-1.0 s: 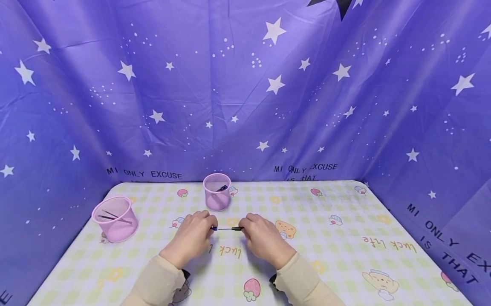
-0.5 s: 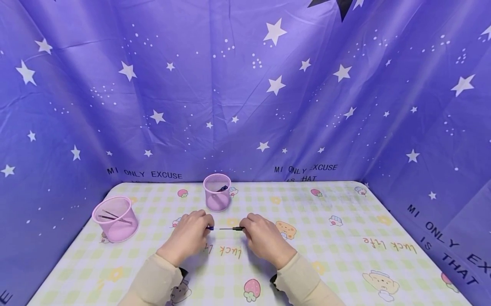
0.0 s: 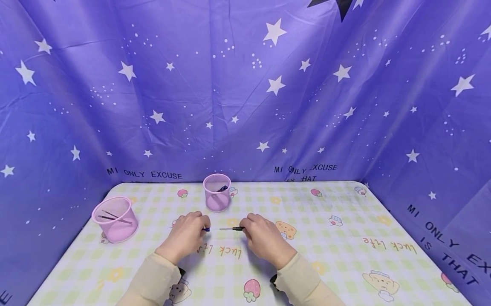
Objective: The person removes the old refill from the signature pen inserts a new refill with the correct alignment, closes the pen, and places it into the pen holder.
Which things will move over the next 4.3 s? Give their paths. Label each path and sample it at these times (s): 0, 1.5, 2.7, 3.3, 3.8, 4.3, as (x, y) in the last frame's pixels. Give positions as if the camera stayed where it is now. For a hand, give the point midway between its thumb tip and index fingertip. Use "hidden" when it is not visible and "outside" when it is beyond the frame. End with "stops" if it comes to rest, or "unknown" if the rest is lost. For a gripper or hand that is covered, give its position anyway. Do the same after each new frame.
blue pen barrel: (206, 229) (203, 240) (203, 242) (175, 245) stops
left hand: (211, 232) (205, 242) (205, 244) (208, 244) (214, 238) (218, 235)

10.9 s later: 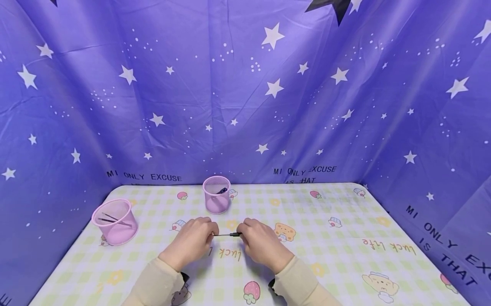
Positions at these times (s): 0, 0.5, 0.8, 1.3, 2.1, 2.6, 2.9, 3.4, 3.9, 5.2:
left hand: (218, 237) (223, 237) (225, 238) (228, 239) (229, 240) (229, 240) (227, 239) (224, 238) (223, 238) (217, 237)

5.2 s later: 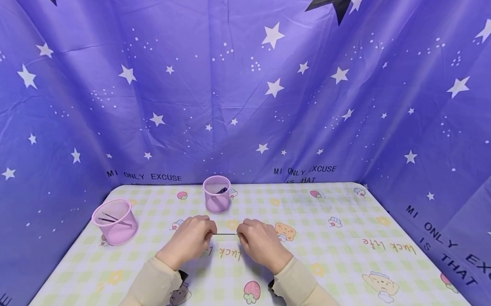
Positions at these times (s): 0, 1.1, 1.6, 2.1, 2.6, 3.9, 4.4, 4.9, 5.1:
thin pen refill: (223, 234) (218, 231) (216, 231) (215, 231) (213, 231) (214, 235) stops
left hand: (217, 236) (209, 234) stops

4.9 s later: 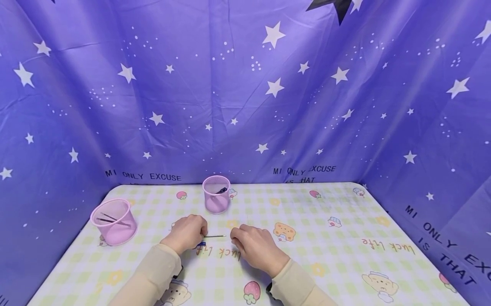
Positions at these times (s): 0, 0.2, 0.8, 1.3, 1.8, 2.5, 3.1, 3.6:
left hand: (207, 237) (207, 237) (206, 236) (200, 234) (188, 234) (165, 228) (146, 219) (131, 215)

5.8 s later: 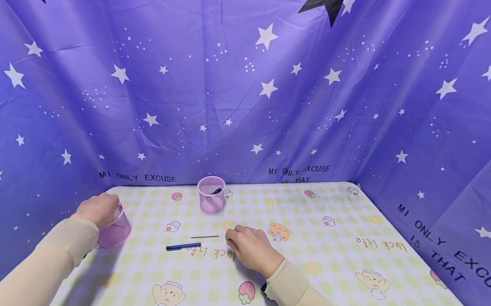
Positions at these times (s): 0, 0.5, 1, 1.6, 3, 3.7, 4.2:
thin pen refill: hidden hidden hidden hidden (113, 217) (110, 213) (108, 208)
left hand: (119, 211) (118, 213) (120, 212) (121, 212) (112, 214) (105, 215) (102, 214)

